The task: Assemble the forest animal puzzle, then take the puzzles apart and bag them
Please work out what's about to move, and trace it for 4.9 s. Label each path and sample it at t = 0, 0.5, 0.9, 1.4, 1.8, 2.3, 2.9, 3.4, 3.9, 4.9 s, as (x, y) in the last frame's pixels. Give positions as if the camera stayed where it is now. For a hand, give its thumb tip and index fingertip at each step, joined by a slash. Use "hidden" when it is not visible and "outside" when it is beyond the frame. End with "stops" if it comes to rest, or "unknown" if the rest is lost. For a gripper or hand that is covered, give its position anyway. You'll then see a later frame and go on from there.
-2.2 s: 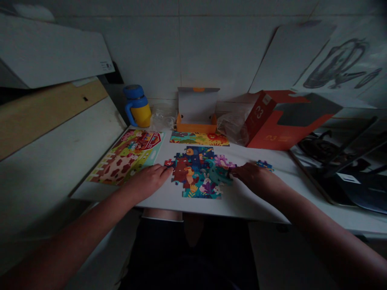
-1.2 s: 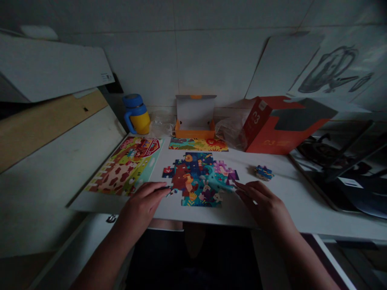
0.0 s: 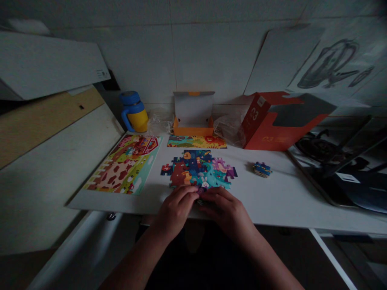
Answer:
pink puzzle piece bunch: (201, 192) (202, 196) (203, 196) (206, 189) (204, 189) (243, 181) (244, 184) (248, 185) (264, 168) (264, 165)
left hand: (193, 199)/(201, 196) (197, 211)/(205, 203) (197, 210)/(203, 205) (198, 207)/(203, 208) (199, 203)/(203, 204) (199, 199)/(204, 194) (204, 200)/(209, 192) (253, 204)/(247, 178) (228, 205)/(235, 190) (218, 204)/(226, 195)
right hand: (204, 207)/(201, 199) (206, 195)/(205, 190) (207, 194)/(205, 189) (211, 191)/(211, 182) (205, 191)/(204, 183) (244, 184)/(246, 178) (245, 189)/(246, 183) (247, 191)/(244, 187) (269, 170)/(271, 166) (257, 172)/(257, 159)

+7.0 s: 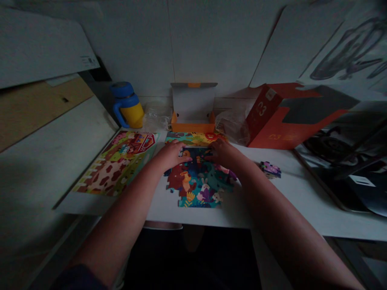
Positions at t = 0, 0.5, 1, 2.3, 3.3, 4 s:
blue puzzle piece with orange animal: (187, 152) (186, 152) (181, 149) (180, 149) (180, 151) (172, 178)
dark blue forest puzzle piece: (207, 152) (207, 152) (216, 146) (224, 146) (223, 148) (225, 178)
left hand: (191, 160)/(187, 150) (190, 157)/(185, 147) (186, 149)/(181, 142) (183, 150)/(180, 144) (184, 152)/(181, 146) (176, 183)/(177, 177)
right hand: (206, 158)/(209, 149) (206, 156)/(207, 149) (214, 148)/(215, 146) (222, 148)/(221, 147) (220, 151)/(220, 148) (224, 181)/(221, 175)

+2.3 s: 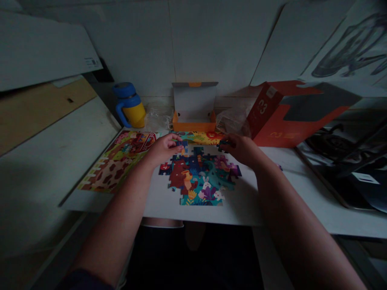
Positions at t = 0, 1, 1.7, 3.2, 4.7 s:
blue puzzle piece with orange animal: (181, 147) (181, 149) (174, 176) (172, 193) hidden
dark blue forest puzzle piece: (225, 144) (224, 146) (225, 175) (237, 190) (223, 182)
left hand: (184, 148)/(181, 142) (185, 150)/(182, 144) (177, 180)/(178, 174) (167, 206)/(171, 196) (168, 187)/(181, 179)
right hand: (223, 146)/(222, 145) (221, 149)/(220, 146) (225, 179)/(222, 173) (241, 202)/(235, 191) (230, 188)/(225, 181)

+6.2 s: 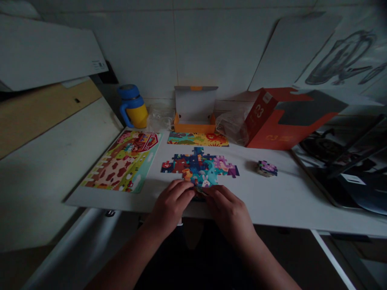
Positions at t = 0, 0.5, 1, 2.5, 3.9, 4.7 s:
dark blue forest puzzle piece: (201, 192) (204, 192) (202, 192) (206, 183) stops
left hand: (190, 196)/(197, 195) (193, 193)/(198, 189) (192, 182)/(196, 181) (201, 185)/(205, 177) (198, 188)/(202, 175) (202, 188)/(204, 176)
right hand: (210, 198)/(202, 192) (219, 197)/(209, 192) (218, 196)/(209, 189) (216, 186)/(211, 178) (213, 190)/(210, 183) (212, 188)/(208, 179)

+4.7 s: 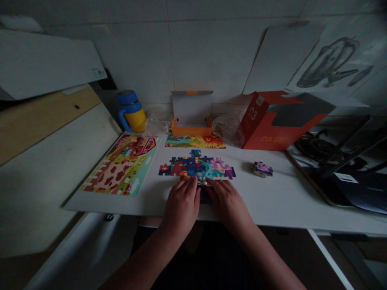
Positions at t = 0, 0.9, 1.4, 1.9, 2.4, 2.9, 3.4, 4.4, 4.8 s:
forest animal puzzle: (197, 168) (197, 168) (197, 168) (197, 168) (197, 168) (197, 168) (197, 168) (195, 180) (195, 182)
dark blue forest puzzle piece: (203, 183) (256, 166) (265, 164) stops
left hand: (199, 190)/(201, 178) (195, 192)/(198, 180) (195, 192)/(198, 183) (196, 192)/(199, 186) (195, 193)/(199, 187) (196, 193)/(198, 187) (196, 193)/(198, 188) (166, 177)/(169, 168) (166, 179)/(168, 169)
right hand: (209, 190)/(205, 180) (259, 168)/(259, 165) (268, 163)/(268, 163) unknown

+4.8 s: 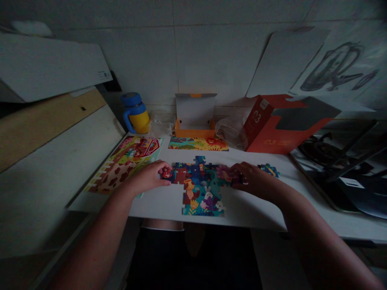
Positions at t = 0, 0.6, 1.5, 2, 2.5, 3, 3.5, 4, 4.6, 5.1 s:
puzzle piece with red animal: (166, 173) (166, 176) (168, 172) (196, 185) hidden hidden hidden hidden hidden hidden
purple puzzle piece: (237, 178) (238, 181) (246, 185) (205, 185) (204, 187) (204, 186) (206, 183) (211, 152) (208, 154) (211, 148)
blue edge puzzle piece: (200, 160) (200, 160) (200, 160) (200, 160) (200, 160) (200, 160) (200, 160) (200, 160) (198, 156) (197, 147)
left hand: (170, 181)/(172, 171) (171, 183)/(178, 175) (172, 172)/(170, 171) (202, 187)/(199, 181) (198, 192)/(206, 187) (199, 192)/(205, 187) (193, 190)/(200, 182) (196, 163)/(194, 160) (201, 162)/(198, 156) (199, 152)/(195, 149)
right hand: (234, 184)/(229, 173) (237, 187)/(228, 178) (244, 180)/(243, 180) (208, 183)/(212, 184) (209, 190)/(206, 187) (210, 192)/(206, 186) (213, 187)/(209, 184) (212, 152)/(214, 153) (208, 153)/(213, 156) (211, 152)/(217, 153)

